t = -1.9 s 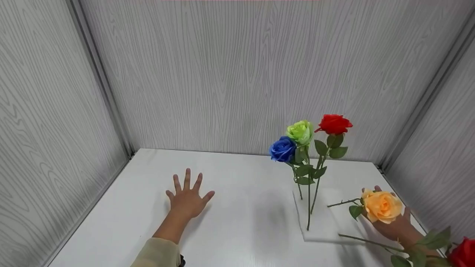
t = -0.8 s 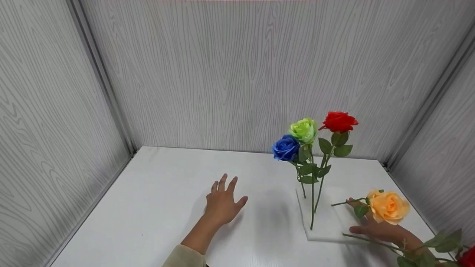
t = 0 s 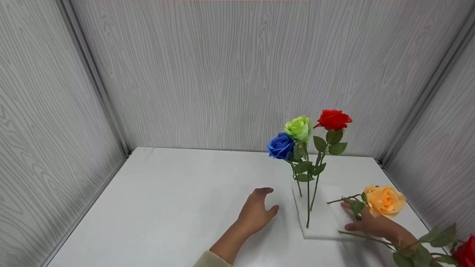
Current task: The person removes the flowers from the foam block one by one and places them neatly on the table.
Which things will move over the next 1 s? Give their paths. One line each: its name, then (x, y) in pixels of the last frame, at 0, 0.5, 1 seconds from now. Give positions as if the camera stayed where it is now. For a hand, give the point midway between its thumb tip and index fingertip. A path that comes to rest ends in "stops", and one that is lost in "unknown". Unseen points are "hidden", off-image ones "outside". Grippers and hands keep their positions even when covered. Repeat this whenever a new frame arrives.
left hand: (271, 194) (295, 203) (307, 203)

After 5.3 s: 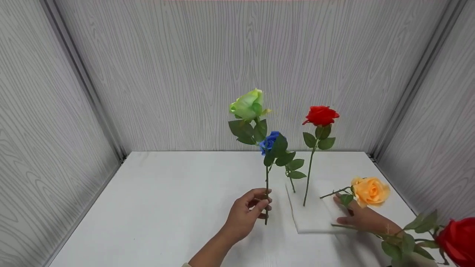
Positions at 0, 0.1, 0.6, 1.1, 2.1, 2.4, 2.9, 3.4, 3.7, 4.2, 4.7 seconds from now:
light green artificial rose: (263, 142) (260, 141) (247, 145) (230, 149) (246, 165) (249, 170) (254, 179) (254, 185) stops
left hand: (267, 193) (264, 192) (252, 193) (242, 191) (250, 204) (250, 208) (253, 214) (253, 217) stops

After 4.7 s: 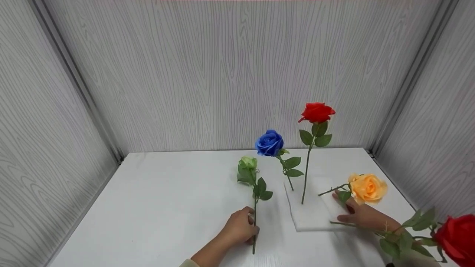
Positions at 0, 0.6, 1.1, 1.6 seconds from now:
left hand: (254, 218) (263, 205) (279, 183) (287, 175)

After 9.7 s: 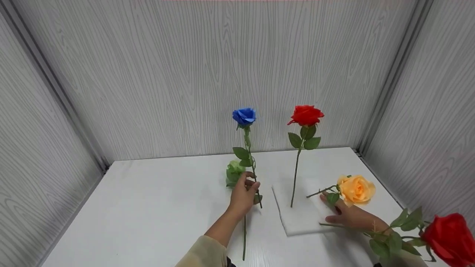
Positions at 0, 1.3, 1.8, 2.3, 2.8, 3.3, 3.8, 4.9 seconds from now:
blue artificial rose: (247, 144) (213, 166) (203, 181) (204, 191) (210, 199) stops
left hand: (255, 175) (216, 199) (206, 212) (204, 220) (205, 227) (207, 229) (208, 226) (272, 198)

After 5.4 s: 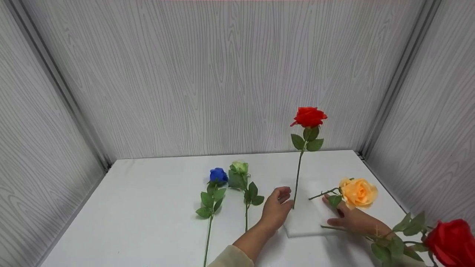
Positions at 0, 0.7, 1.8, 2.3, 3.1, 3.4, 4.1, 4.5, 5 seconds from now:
red artificial rose: (305, 144) (300, 146) (291, 147) (287, 141) (264, 142) (260, 142) (241, 150) (232, 153) (216, 156)
left hand: (289, 190) (293, 191) (292, 190) (292, 186) (273, 183) (267, 184) (247, 188) (236, 193) (218, 197)

